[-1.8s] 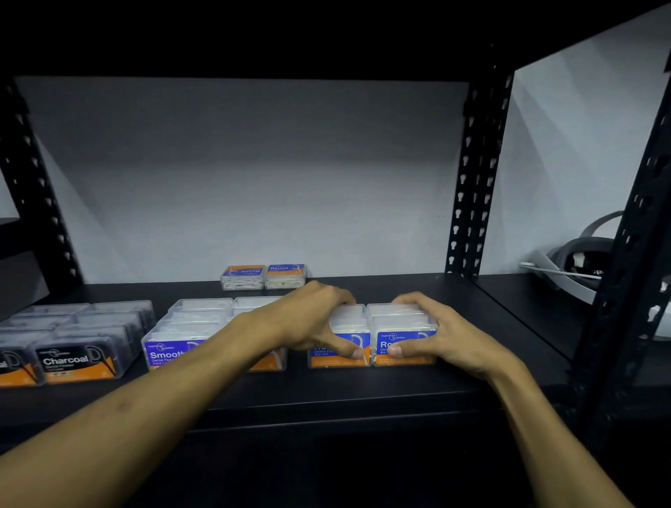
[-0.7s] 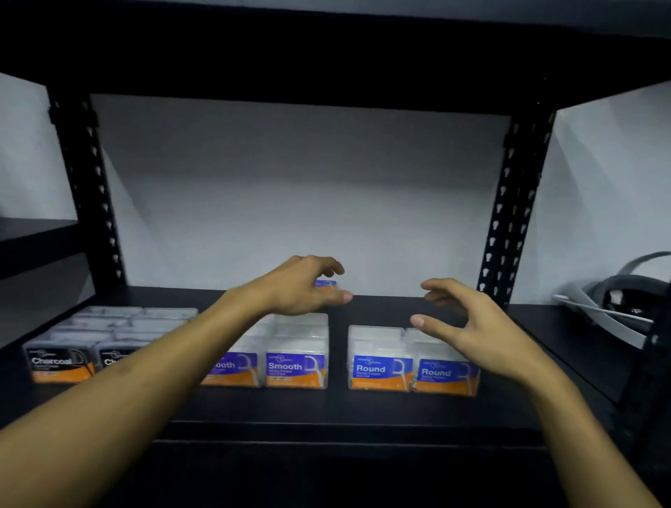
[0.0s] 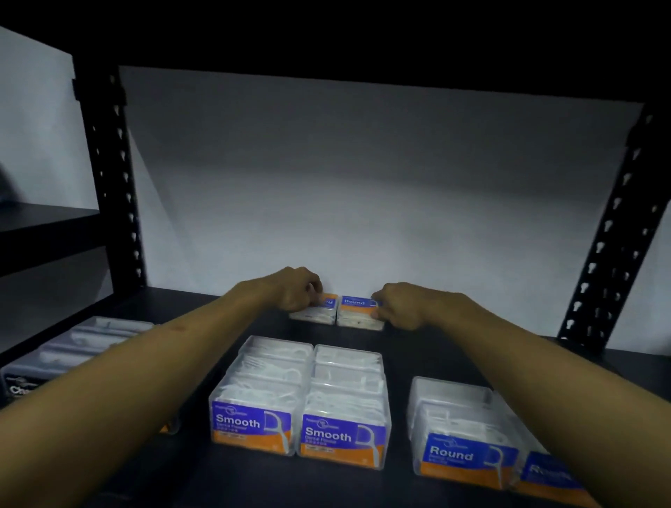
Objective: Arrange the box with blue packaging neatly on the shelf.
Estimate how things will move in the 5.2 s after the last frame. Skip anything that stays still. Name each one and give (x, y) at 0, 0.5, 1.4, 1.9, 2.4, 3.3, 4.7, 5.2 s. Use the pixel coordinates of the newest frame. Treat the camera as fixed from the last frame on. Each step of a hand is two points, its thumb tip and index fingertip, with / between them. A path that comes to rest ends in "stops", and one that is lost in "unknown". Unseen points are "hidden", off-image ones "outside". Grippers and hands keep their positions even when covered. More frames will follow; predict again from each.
blue Round floss pick box: (317, 309) (315, 313) (426, 324) (456, 338) (446, 363) (456, 379) hidden hidden
blue Round floss pick box: (361, 312) (368, 322) (542, 371) (545, 377) (531, 377) (528, 388) (541, 394) (561, 400)
bunch of blue Round floss pick boxes: (493, 442) (493, 442) (493, 442) (493, 442) (493, 442) (493, 442) (505, 445) (537, 455)
left hand: (321, 299)/(318, 293) (320, 319)/(328, 288) (441, 322)/(438, 283) (460, 324)/(444, 300) (440, 369)/(438, 346) (506, 370)/(464, 335) (517, 504)/(486, 367) outside/(507, 376)
right hand: (373, 312)/(379, 309) (367, 331)/(375, 301) (552, 396)/(532, 373) (551, 395)/(527, 356) (542, 368)/(526, 365) (554, 398)/(521, 359) (552, 492)/(544, 374) (586, 504)/(570, 381)

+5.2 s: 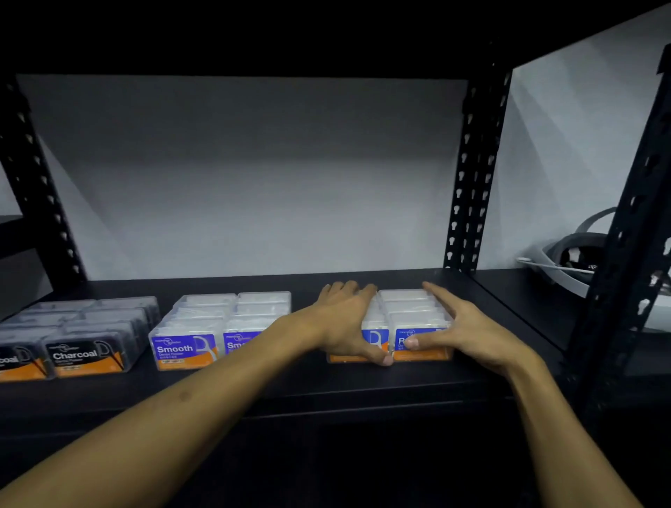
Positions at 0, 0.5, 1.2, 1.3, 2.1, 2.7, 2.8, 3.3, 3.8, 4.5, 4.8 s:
blue Round floss pick box: hidden hidden (365, 298) (366, 298) (378, 312) (390, 314) (390, 314) (392, 310) stops
blue Round floss pick box: (404, 294) (428, 295) (417, 295) (418, 296) (428, 307) (435, 308) (435, 308) (425, 307) (426, 307) (419, 307) (419, 306)
bunch of blue Round floss pick boxes: (390, 332) (405, 333) (401, 332) (402, 333) (417, 346) stops
left hand: (392, 361)/(375, 289) (414, 291)/(369, 252) (350, 304)/(354, 301) (349, 308)/(354, 303) (360, 319)/(368, 319) (369, 309)/(337, 296) (388, 308)/(341, 278) (408, 375)/(398, 299) (404, 376)/(389, 297) (405, 378)/(388, 299) (407, 378)/(386, 305)
right hand: (409, 348)/(417, 285) (435, 337)/(453, 281) (440, 283)/(425, 294) (444, 284)/(431, 289) (457, 296)/(447, 295) (470, 309)/(463, 296) (456, 330)/(467, 281) (436, 380)/(417, 292) (436, 381)/(417, 294) (435, 383)/(420, 294) (435, 384)/(423, 291)

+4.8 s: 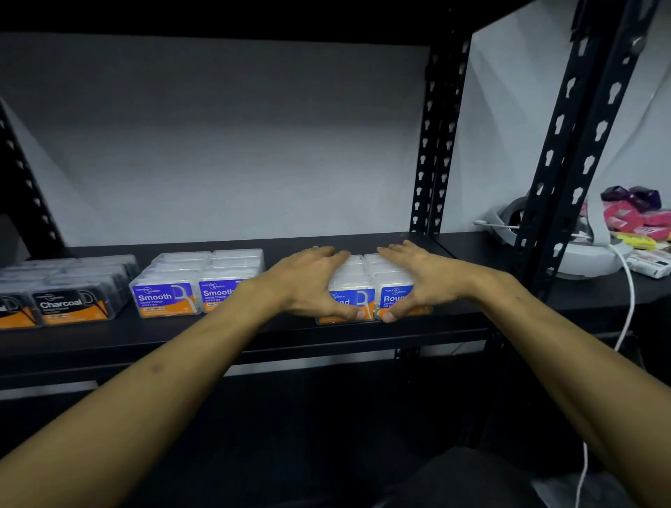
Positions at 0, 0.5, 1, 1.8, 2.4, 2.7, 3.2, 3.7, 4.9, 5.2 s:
blue Round floss pick box: (352, 259) (336, 262) (336, 262) (336, 262) (336, 262) (336, 262) (336, 262) (336, 262) hidden hidden
bunch of purple-blue Smooth floss pick boxes: (199, 283) (199, 283) (199, 283) (199, 283) (196, 283) (196, 285) (197, 294) (196, 299) (205, 301) (206, 302)
left hand: (361, 315)/(348, 258) (327, 291)/(315, 229) (152, 300)/(138, 255) (158, 245)/(168, 265) (154, 263)/(167, 269) (152, 264)/(165, 271) (150, 270)/(160, 266) (150, 271)/(158, 267) (198, 336)/(204, 263) (200, 335)/(205, 262)
right hand: (386, 320)/(381, 246) (364, 286)/(376, 227) (246, 288)/(271, 237) (227, 240)/(257, 251) (228, 250)/(230, 259) (227, 252)/(232, 260) (226, 260)/(232, 266) (231, 263)/(239, 264) (218, 325)/(218, 271) (219, 327)/(216, 270)

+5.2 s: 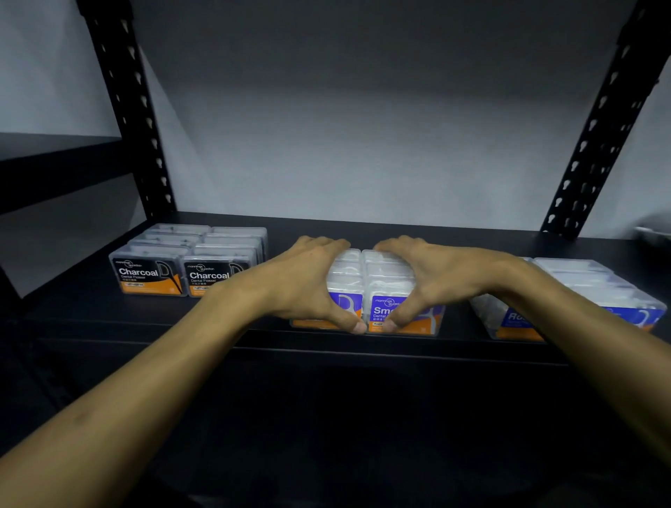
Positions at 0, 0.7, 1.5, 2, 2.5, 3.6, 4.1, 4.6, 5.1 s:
bunch of black Charcoal floss pick boxes: (190, 260) (190, 260) (190, 260) (190, 260) (190, 260) (202, 261) (201, 261) (185, 271) (172, 278)
left hand: (364, 332)/(350, 246) (369, 332)/(355, 251) (367, 331)/(353, 247) (378, 310)/(347, 208) (281, 273)/(265, 207) (158, 235)/(141, 216) (162, 241)/(144, 223) (141, 253)/(130, 232) (133, 260)/(119, 236)
right hand: (384, 325)/(367, 257) (386, 326)/(371, 266) (387, 328)/(372, 268) (380, 301)/(373, 216) (310, 271)/(325, 205) (208, 237)/(259, 226) (203, 239)/(230, 242) (196, 248)/(216, 250) (193, 254)/(213, 255)

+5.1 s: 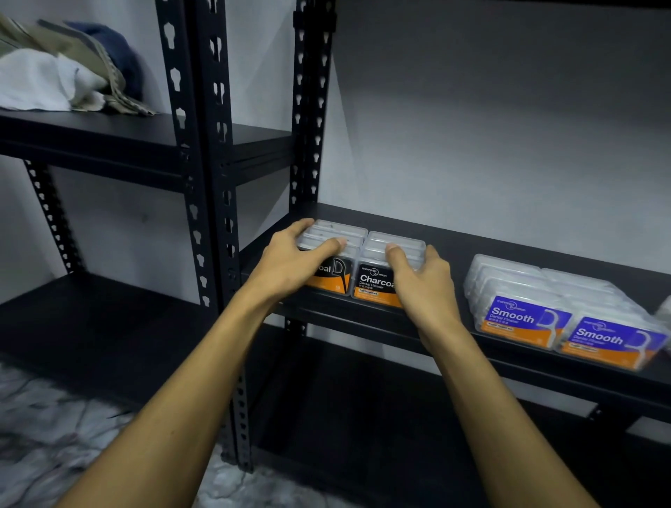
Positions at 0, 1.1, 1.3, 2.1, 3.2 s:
left hand: (345, 242)/(314, 218) (361, 272)/(352, 203) (352, 284)/(352, 216) stops
right hand: (392, 245)/(398, 248) (376, 282)/(388, 207) (384, 299)/(382, 228) (380, 295)/(377, 226) (372, 287)/(378, 227)

